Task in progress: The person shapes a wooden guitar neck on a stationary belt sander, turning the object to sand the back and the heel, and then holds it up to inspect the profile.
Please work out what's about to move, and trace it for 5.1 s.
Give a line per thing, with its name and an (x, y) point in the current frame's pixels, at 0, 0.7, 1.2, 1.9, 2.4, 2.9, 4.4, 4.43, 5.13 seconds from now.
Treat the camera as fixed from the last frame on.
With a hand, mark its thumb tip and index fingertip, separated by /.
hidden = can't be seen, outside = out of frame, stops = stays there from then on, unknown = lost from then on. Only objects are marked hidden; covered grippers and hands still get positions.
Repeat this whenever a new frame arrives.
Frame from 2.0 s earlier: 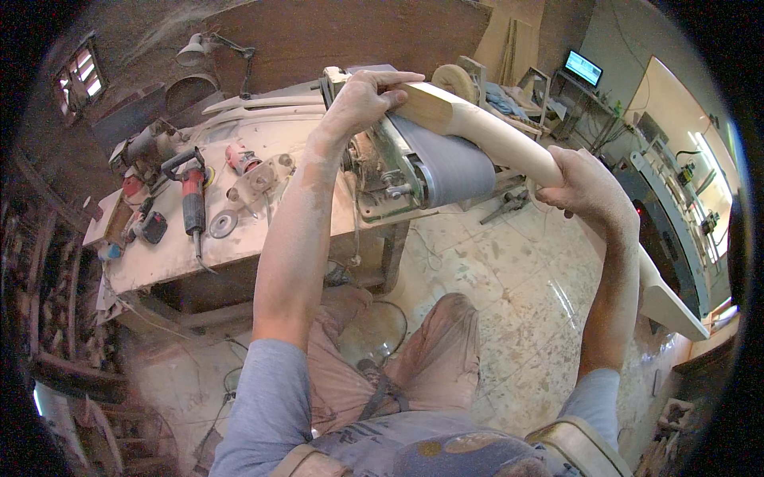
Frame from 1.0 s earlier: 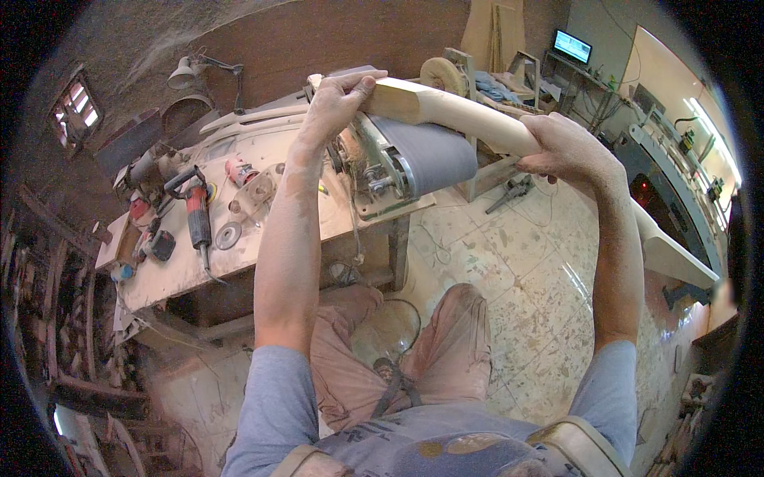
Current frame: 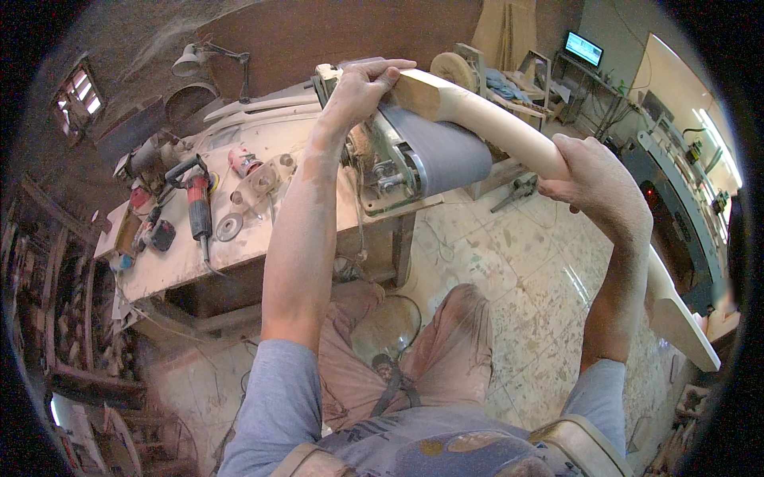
wooden guitar neck: (542, 156) (553, 142) (531, 138) (538, 155) (549, 153) (545, 138) (587, 215) (586, 217) (575, 239)
left hand: (401, 72)/(409, 66) (410, 75)/(416, 67) (383, 74)/(390, 67) (399, 65)/(402, 65) (408, 65)/(409, 65) (403, 64)/(400, 63) (567, 93)/(541, 31) (568, 96)/(541, 34) (601, 159)/(586, 100)
right hand: (551, 193)/(558, 171) (566, 176)/(563, 149) (539, 169)/(548, 147) (547, 187)/(557, 159) (552, 180)/(565, 154) (556, 169)/(550, 125) (599, 265)/(552, 258) (597, 266)/(550, 258) (546, 268)/(541, 252)

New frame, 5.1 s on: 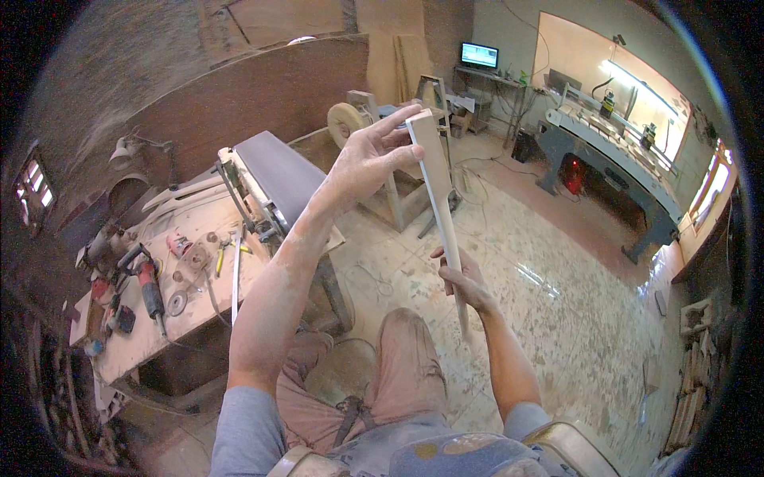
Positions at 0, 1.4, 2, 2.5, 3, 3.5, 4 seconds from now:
wooden guitar neck: (448, 233) (475, 257) (402, 166) (373, 172) (369, 170) (374, 173) (379, 168)
left hand: (426, 156)/(414, 110) (442, 288)/(484, 240) (291, 125)/(299, 114) (272, 145)/(281, 134) (271, 139)/(281, 134) (272, 138)/(282, 135) (278, 140)/(286, 137)
right hand: (438, 268)/(437, 256) (430, 237)/(443, 224) (429, 192)/(408, 143) (398, 191)/(366, 145) (399, 195)/(361, 144) (402, 197)/(361, 144) (416, 193)/(374, 144)

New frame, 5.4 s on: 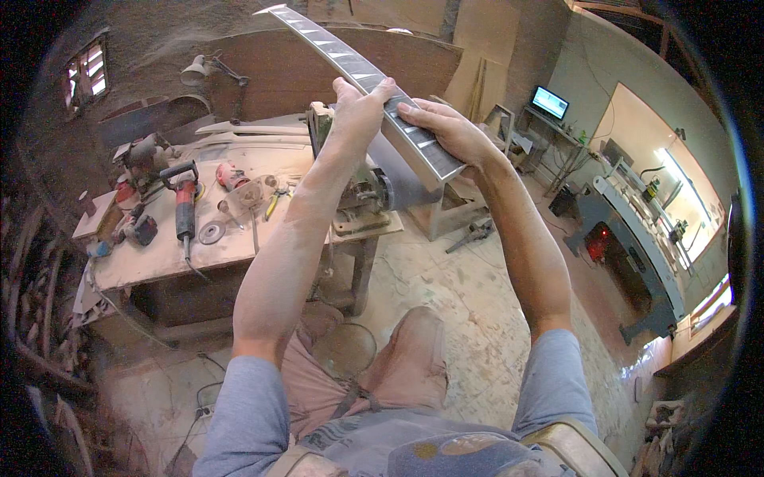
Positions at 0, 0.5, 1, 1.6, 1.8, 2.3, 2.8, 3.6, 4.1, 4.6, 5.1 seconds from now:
wooden guitar neck: (356, 69) (363, 78) (351, 85) (338, 114) (331, 111) (331, 110) (334, 112) (334, 113) stops
left hand: (388, 79)/(368, 82) (397, 123)/(379, 93) (354, 126)/(341, 104) (264, 225)/(255, 213) (264, 237)/(256, 227) (247, 259)/(241, 250) (226, 293)/(223, 285) (226, 305)/(222, 298) (224, 307)/(221, 299) stops
right hand: (402, 107)/(390, 117) (402, 103)/(389, 116) (389, 115)/(390, 123) (372, 131)/(384, 121) (368, 126)/(380, 117) (365, 124)/(375, 117) (371, 125)/(380, 118) (373, 131)/(378, 124) (373, 134)/(375, 123) (378, 136)/(377, 124) (380, 136)/(379, 124)

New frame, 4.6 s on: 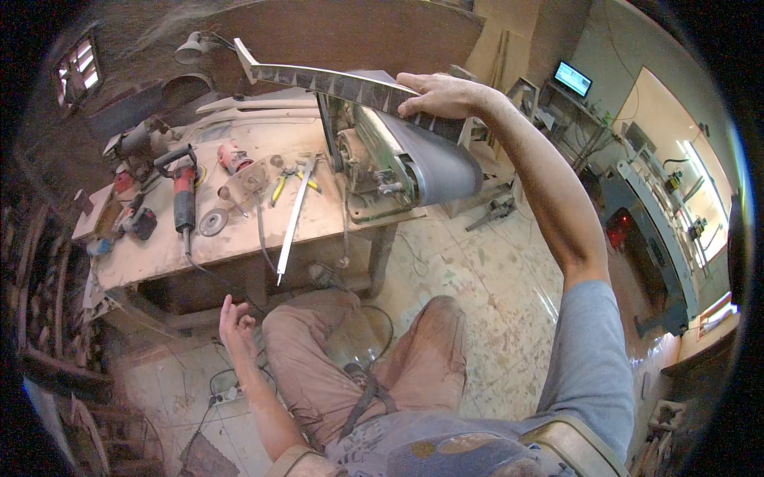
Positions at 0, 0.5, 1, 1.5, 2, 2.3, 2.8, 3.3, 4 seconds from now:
wooden guitar neck: (352, 88) (353, 89) (352, 86) (353, 90) (356, 83) (382, 82) (407, 79) (410, 78) (420, 79)
left hand: (231, 305)/(228, 296) (231, 308)/(229, 298) (231, 310)/(229, 299) (235, 309)/(232, 298) (233, 314)/(230, 303) (234, 312)/(234, 302) (235, 315)/(234, 304) (231, 320)/(231, 310) (229, 323)/(230, 311)
right hand: (403, 111)/(400, 96) (404, 110)/(402, 96) (397, 106)/(404, 97) (405, 114)/(402, 98) (401, 109)/(402, 95) (402, 104)/(409, 97) (422, 95)/(427, 101) (418, 93)/(424, 101) (426, 92)/(432, 99)

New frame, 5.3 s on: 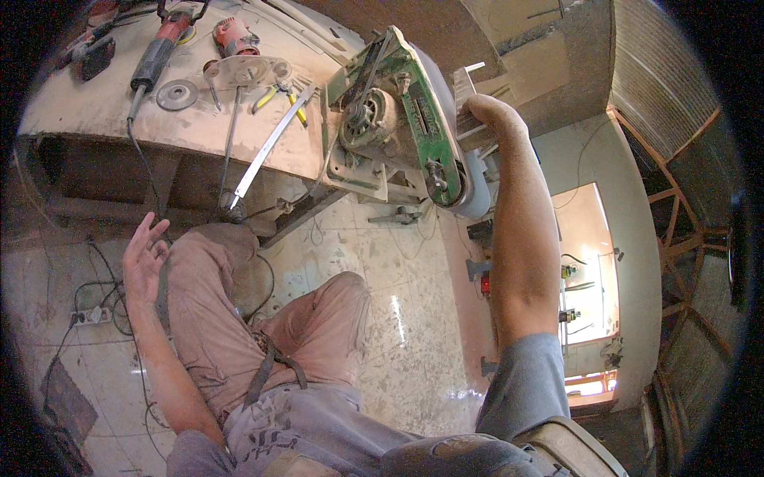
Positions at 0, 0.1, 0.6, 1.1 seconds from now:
wooden guitar neck: (464, 99) (467, 100) (470, 102) (432, 67)
right hand: (462, 113)/(456, 122) (465, 113)/(458, 123) (467, 119)/(463, 130) (458, 111)/(461, 97)

